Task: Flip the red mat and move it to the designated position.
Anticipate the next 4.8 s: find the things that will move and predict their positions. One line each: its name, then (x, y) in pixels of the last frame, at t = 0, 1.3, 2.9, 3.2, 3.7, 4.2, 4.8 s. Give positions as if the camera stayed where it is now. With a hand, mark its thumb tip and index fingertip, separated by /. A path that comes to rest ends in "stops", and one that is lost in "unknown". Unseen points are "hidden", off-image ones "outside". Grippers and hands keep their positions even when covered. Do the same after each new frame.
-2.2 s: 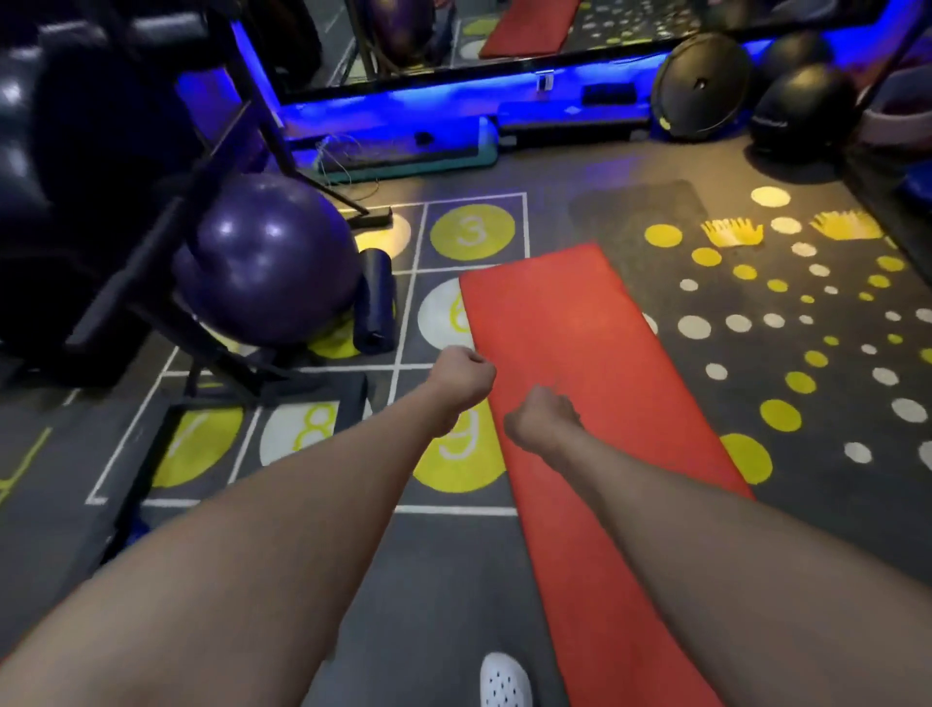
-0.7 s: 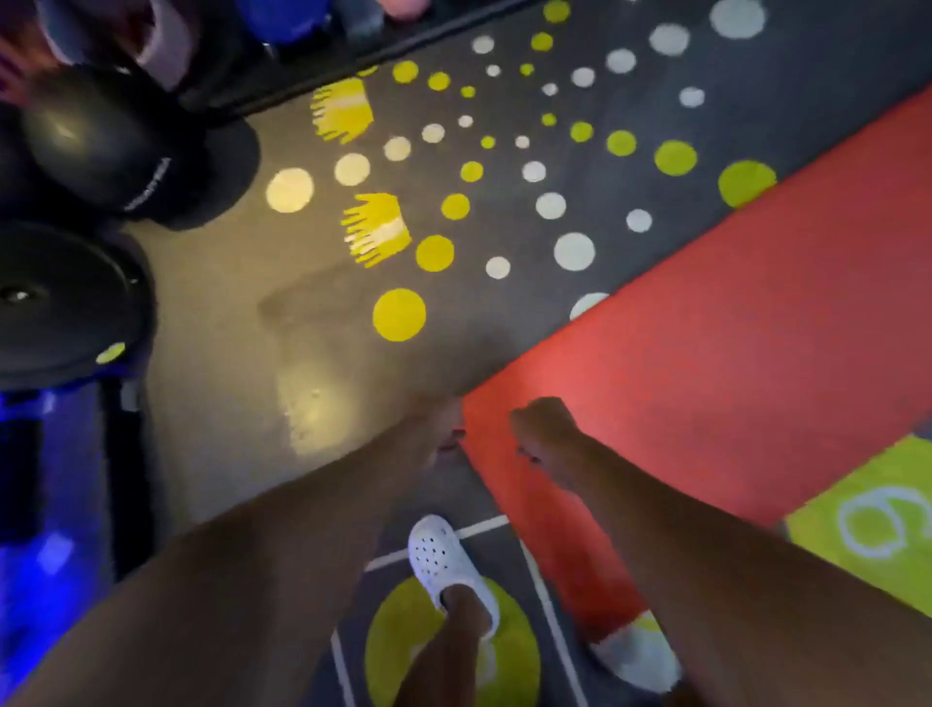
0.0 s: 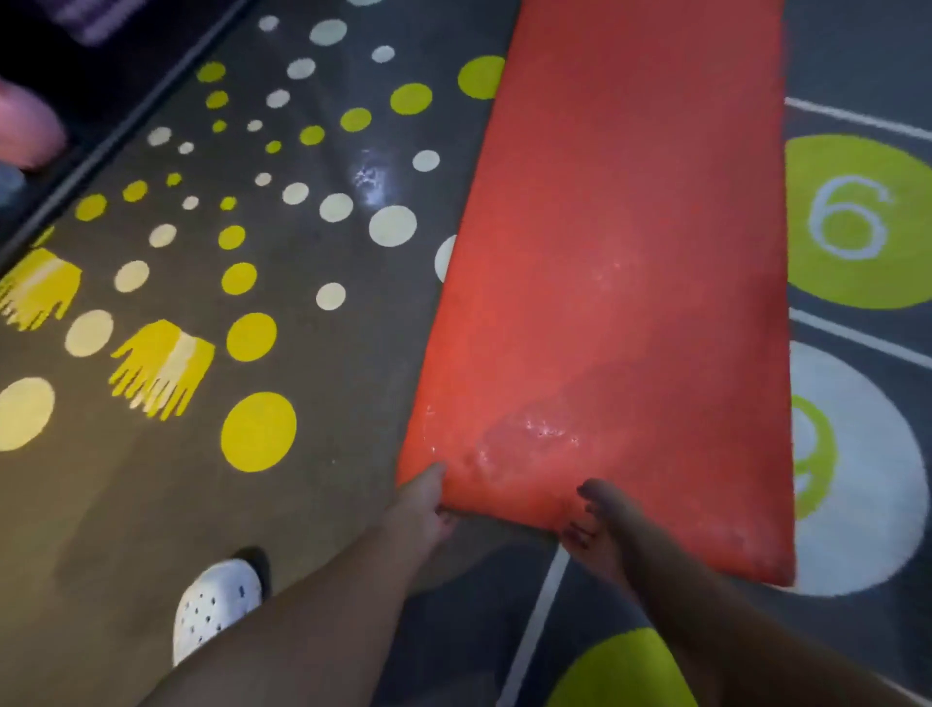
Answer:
red exercise mat: (633, 233) (480, 244) (488, 283) (499, 272) (552, 177) stops
left hand: (459, 465)/(461, 463) (257, 365)/(268, 376) (434, 447)/(414, 442) (447, 463)/(452, 448) (741, 185)/(790, 162) unknown
right hand: (570, 498)/(571, 496) (419, 452)/(416, 458) (516, 514)/(559, 532) (504, 527)/(538, 530) (919, 249)/outside unknown

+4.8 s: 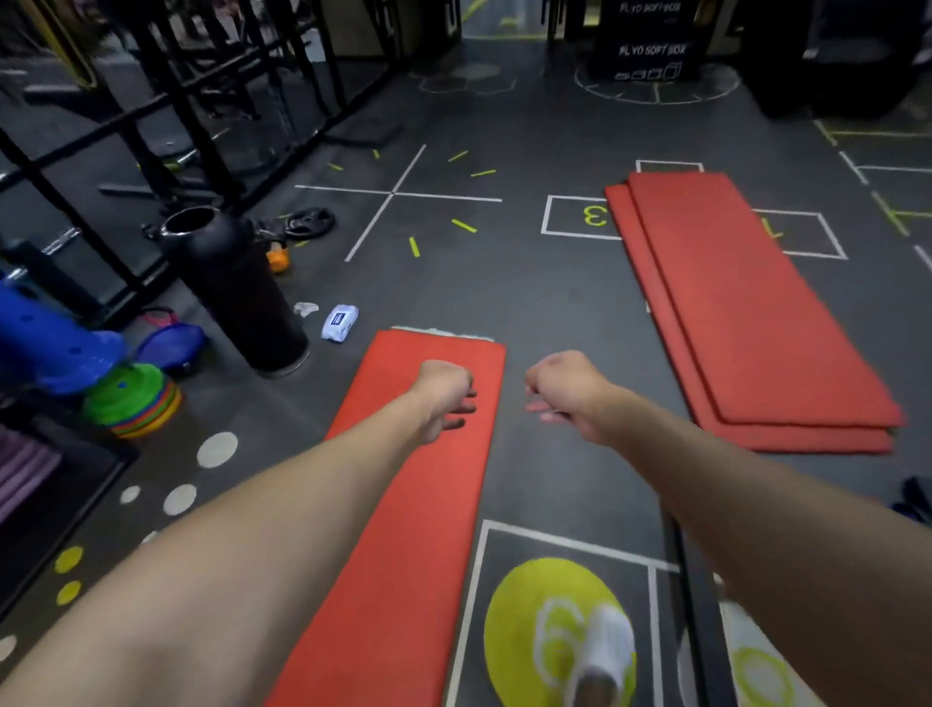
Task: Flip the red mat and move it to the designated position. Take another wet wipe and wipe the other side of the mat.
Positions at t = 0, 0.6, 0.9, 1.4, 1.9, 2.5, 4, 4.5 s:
left hand: (467, 379)/(477, 378) (482, 171)/(489, 165) (447, 130)/(452, 120) (372, 153)/(375, 144) (340, 259)/(339, 255) (347, 318)/(327, 328) (349, 321)/(344, 321) (350, 317)/(343, 323)
right hand: (531, 380)/(528, 380) (508, 165)/(508, 156) (473, 121)/(474, 115) (384, 144)/(384, 140) (347, 248)/(349, 254) (341, 322)/(331, 322) stops

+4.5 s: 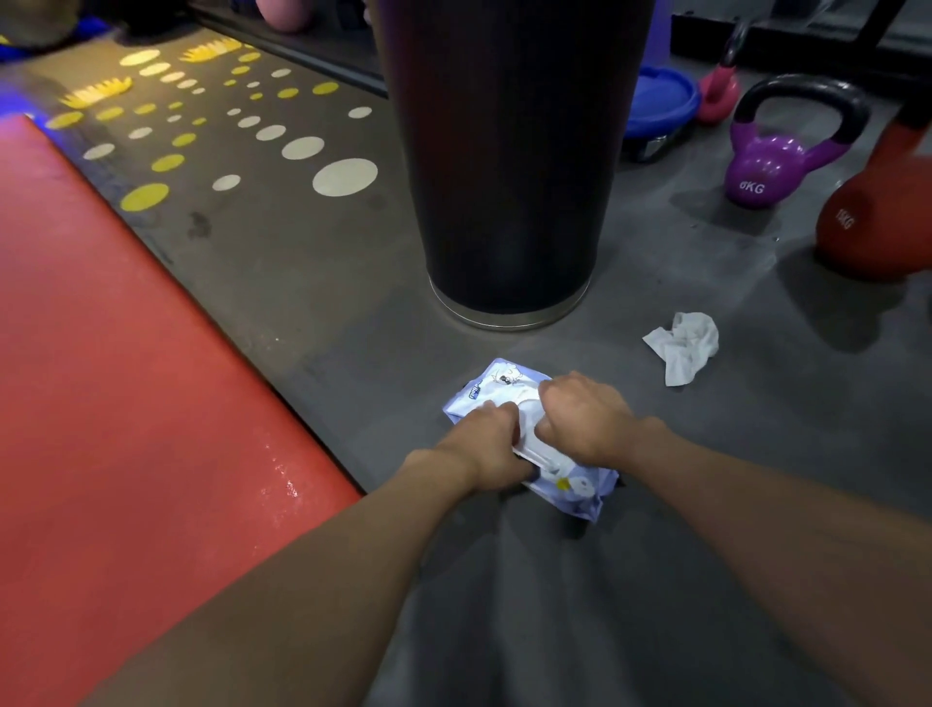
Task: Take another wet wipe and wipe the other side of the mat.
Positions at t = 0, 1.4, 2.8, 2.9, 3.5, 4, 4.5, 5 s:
white wet wipe: (533, 423) (553, 374) (351, 543) (371, 544) (345, 574) (314, 588) (354, 559) (313, 607)
left hand: (533, 465)/(516, 434) (538, 461)/(549, 425) (253, 624)/(255, 491) (251, 627)/(249, 491) (247, 611)/(286, 521) (235, 568)/(275, 510) (237, 567)/(278, 510) (209, 658)/(262, 527)
right hand: (541, 415)/(548, 405) (549, 310)/(545, 315) (286, 551)/(362, 510) (314, 545)/(390, 507) (297, 586)/(346, 530) (270, 582)/(339, 523) (297, 555)/(376, 506) (264, 610)/(322, 540)

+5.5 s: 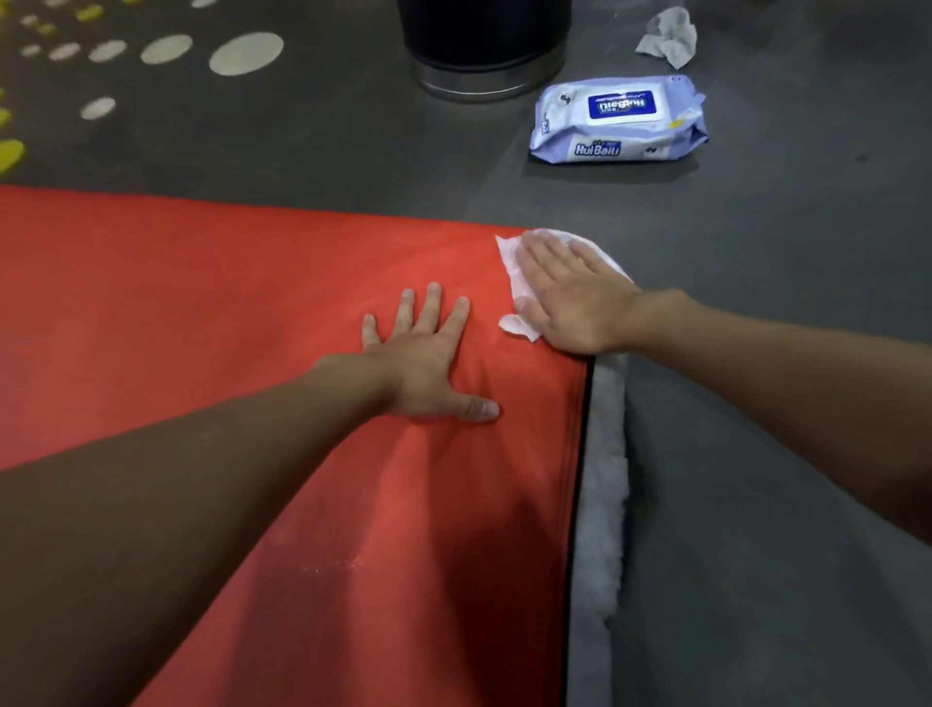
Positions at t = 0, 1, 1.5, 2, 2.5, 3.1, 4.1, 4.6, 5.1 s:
white wet wipe: (559, 283) (553, 370) (531, 464) (526, 530) (526, 592) outside outside outside outside
left hand: (498, 413)/(462, 293) (467, 569)/(454, 395) (460, 577)/(435, 423) (436, 637)/(429, 466) outside/(410, 531) outside outside/(279, 646) outside/(279, 638) outside/(278, 570)
right hand: (515, 293)/(527, 242) (499, 392)/(507, 323) (500, 497)/(490, 408) (484, 583)/(487, 491) (481, 638)/(479, 534) outside/(436, 695) outside outside outside

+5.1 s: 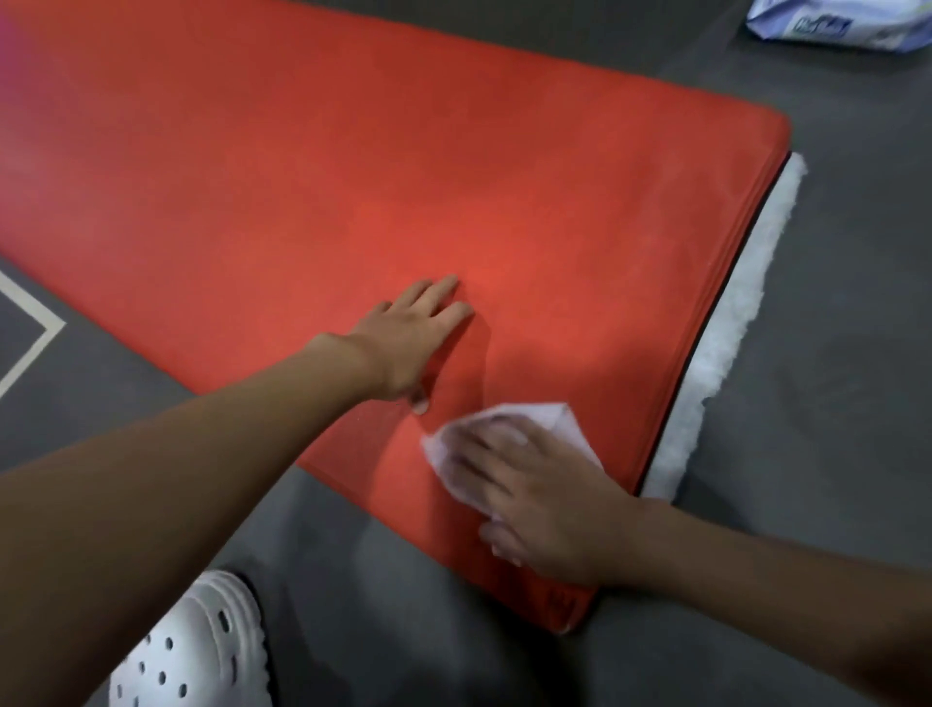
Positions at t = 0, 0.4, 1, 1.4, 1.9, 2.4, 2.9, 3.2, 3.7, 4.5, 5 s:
white wet wipe: (510, 464) (546, 394) (587, 332) (627, 285) (612, 274) (607, 258) (654, 219) (650, 209) (685, 167) (722, 127) (662, 108)
left hand: (415, 413)/(463, 306) (445, 363)/(509, 262) (485, 338)/(523, 236) (498, 311)/(534, 208) (496, 309)/(539, 199) (499, 307)/(539, 206) (539, 253)/(570, 146) (540, 249)/(571, 139) (539, 242)/(577, 151) (554, 205)/(585, 106) (537, 140)/(563, 114)
right hand: (480, 520)/(452, 455) (518, 424)/(501, 368) (548, 358)/(548, 304) (569, 306)/(599, 256) (571, 295)/(589, 246) (554, 281)/(579, 240) (593, 223)/(637, 195) (581, 202)/(631, 187) (628, 150)/(679, 134) (675, 111)/(715, 90) (627, 95)/(650, 79)

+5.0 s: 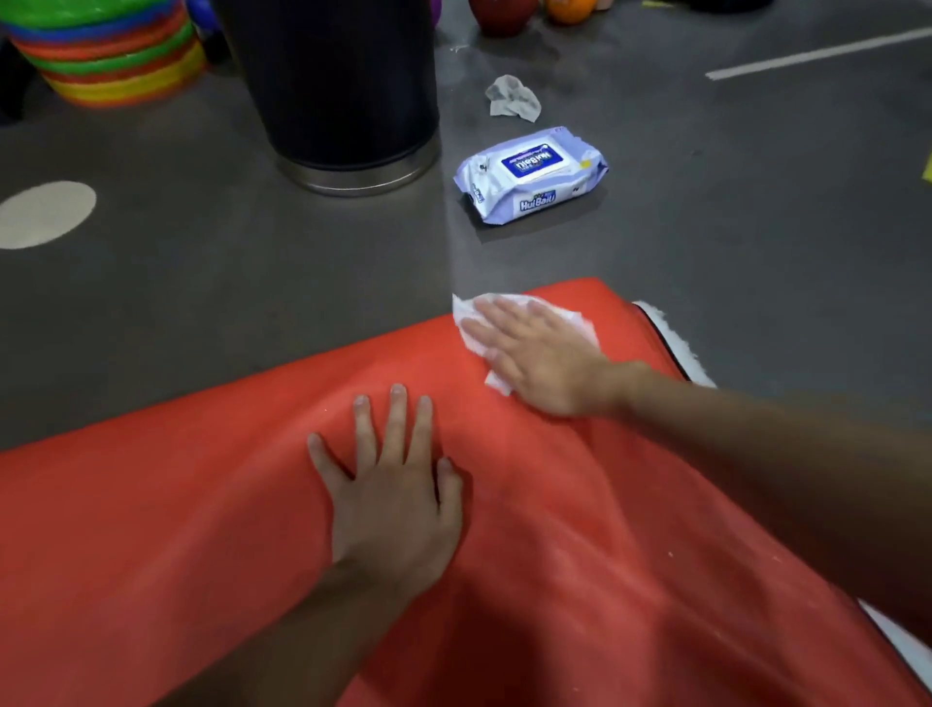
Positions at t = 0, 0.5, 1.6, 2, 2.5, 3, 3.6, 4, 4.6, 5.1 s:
white wet wipe: (521, 335) (517, 363) (569, 481) (635, 488) (590, 606) (711, 633) outside outside outside outside
left hand: (445, 458)/(425, 398) (443, 469)/(423, 409) (439, 464)/(428, 397) (447, 459)/(437, 396) (445, 457)/(435, 393) (451, 454)/(440, 392) outside/(543, 560) outside/(541, 560) outside outside
right hand: (490, 350)/(471, 310) (467, 375)/(460, 328) (536, 510)/(514, 443) (589, 509)/(582, 435) (538, 673)/(524, 579) (650, 671)/(623, 552) outside/(706, 629) outside outside outside

